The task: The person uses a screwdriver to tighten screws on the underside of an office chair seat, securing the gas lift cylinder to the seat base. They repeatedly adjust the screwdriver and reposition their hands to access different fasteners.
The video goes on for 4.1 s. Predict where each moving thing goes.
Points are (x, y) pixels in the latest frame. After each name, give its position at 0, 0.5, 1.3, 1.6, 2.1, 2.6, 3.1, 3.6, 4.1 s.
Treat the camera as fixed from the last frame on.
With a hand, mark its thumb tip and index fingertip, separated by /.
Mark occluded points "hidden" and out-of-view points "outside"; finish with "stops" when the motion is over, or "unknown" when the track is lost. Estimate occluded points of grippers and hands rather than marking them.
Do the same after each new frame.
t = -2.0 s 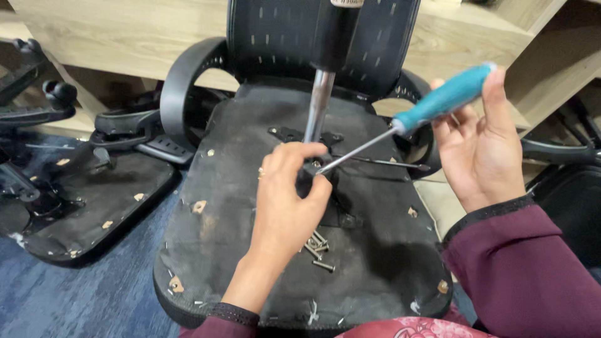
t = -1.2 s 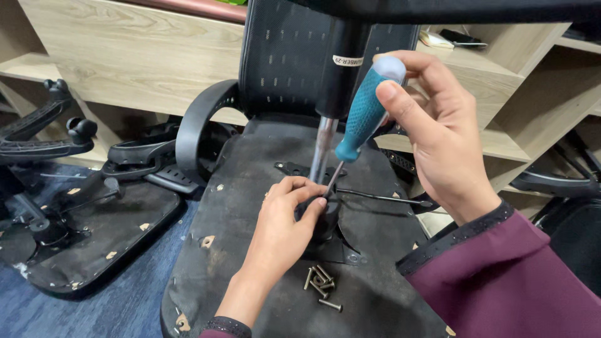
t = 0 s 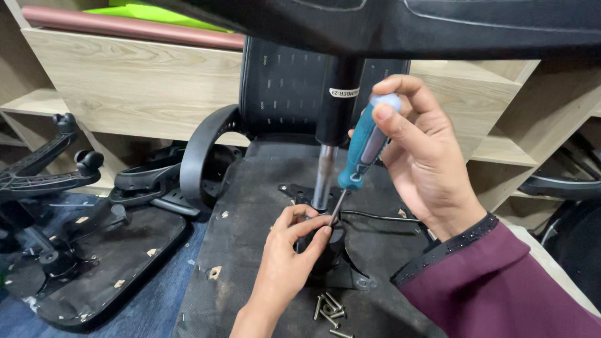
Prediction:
right hand: (383, 107)/(377, 84) (393, 106)/(383, 79) (396, 105)/(378, 85) (403, 99)/(388, 89) (400, 97)/(376, 80) (402, 98)/(376, 84) (398, 96)/(371, 88) (435, 86)/(376, 93) (382, 109)/(372, 89)

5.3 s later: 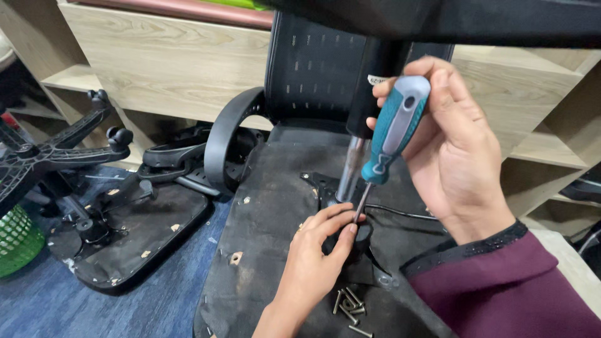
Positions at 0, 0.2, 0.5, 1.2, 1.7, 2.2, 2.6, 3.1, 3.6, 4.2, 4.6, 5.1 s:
teal and grey screwdriver: (385, 150) (387, 151) (387, 149) (388, 148) (389, 151) (390, 149) (387, 148) (392, 152) (391, 155) (396, 157) (392, 157) (393, 153)
right hand: (447, 71)/(409, 70) (411, 91)/(407, 73) (445, 85)/(415, 73) (446, 83)/(413, 60) (450, 85)/(428, 70) (454, 90)/(425, 78) (442, 93)/(420, 71) (453, 94)/(425, 74) (463, 92)/(424, 73) (453, 94)/(434, 70) (441, 96)/(431, 80) (455, 104)/(435, 80)

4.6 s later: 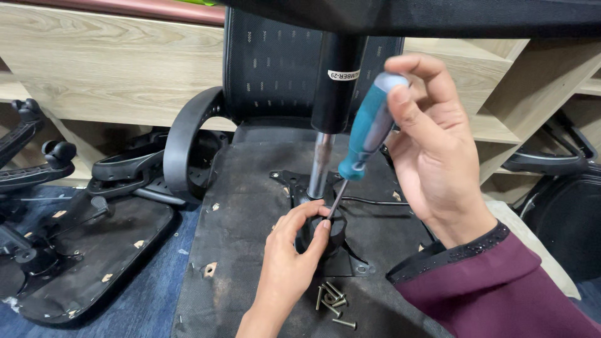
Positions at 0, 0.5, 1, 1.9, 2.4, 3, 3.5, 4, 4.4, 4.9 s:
right hand: (404, 84)/(392, 69) (417, 92)/(396, 69) (419, 90)/(394, 71) (400, 87)/(393, 75) (399, 84)/(389, 60) (415, 87)/(396, 71) (421, 83)/(391, 68) (406, 84)/(392, 67) (403, 86)/(392, 67) (411, 84)/(394, 63)

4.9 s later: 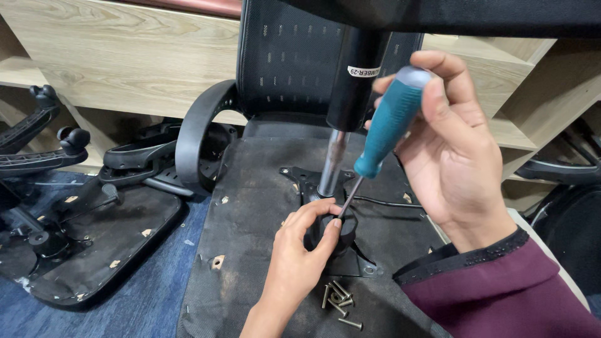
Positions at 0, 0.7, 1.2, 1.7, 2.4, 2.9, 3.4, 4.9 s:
right hand: (439, 84)/(421, 61) (425, 85)/(418, 65) (437, 84)/(420, 68) (442, 87)/(425, 57) (456, 82)/(430, 74) (453, 83)/(428, 68) (461, 89)/(433, 70) (452, 88)/(437, 70)

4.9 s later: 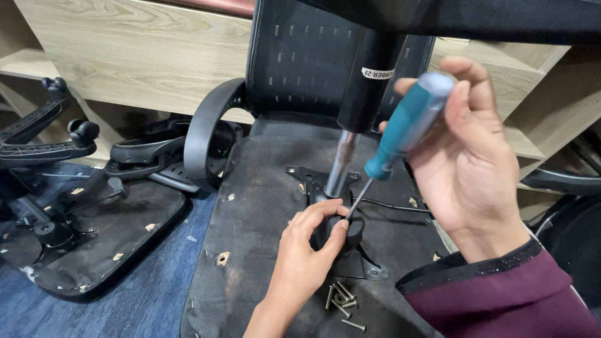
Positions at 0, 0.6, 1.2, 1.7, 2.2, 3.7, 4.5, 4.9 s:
right hand: (468, 89)/(452, 71) (488, 83)/(437, 76) (448, 91)/(440, 71) (471, 85)/(440, 70) (466, 83)/(433, 66) (469, 84)/(436, 64) (477, 83)/(444, 65) (477, 86)/(442, 71)

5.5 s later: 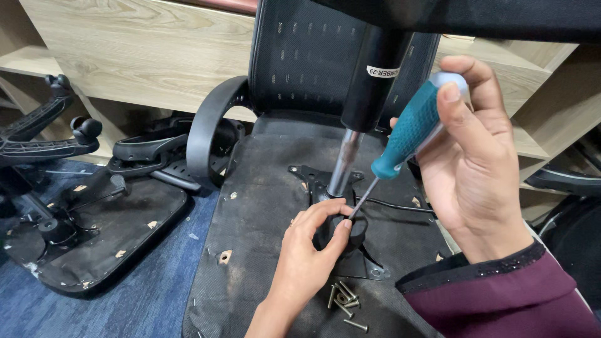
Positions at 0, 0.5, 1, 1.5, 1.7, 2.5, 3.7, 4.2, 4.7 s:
left hand: (347, 224)/(345, 211) (346, 226)/(344, 212) (347, 225)/(345, 213) (347, 225)/(345, 212) (347, 225)/(345, 212) (355, 223)/(339, 194) (378, 243)/(343, 207) (379, 244)/(342, 208) (380, 242)/(338, 207)
right hand: (465, 77)/(449, 60) (464, 78)/(445, 57) (478, 91)/(452, 64) (477, 84)/(446, 60) (464, 76)/(446, 64) (467, 91)/(455, 61) (452, 88)/(445, 60) (450, 79)/(442, 63) (459, 73)/(448, 65)

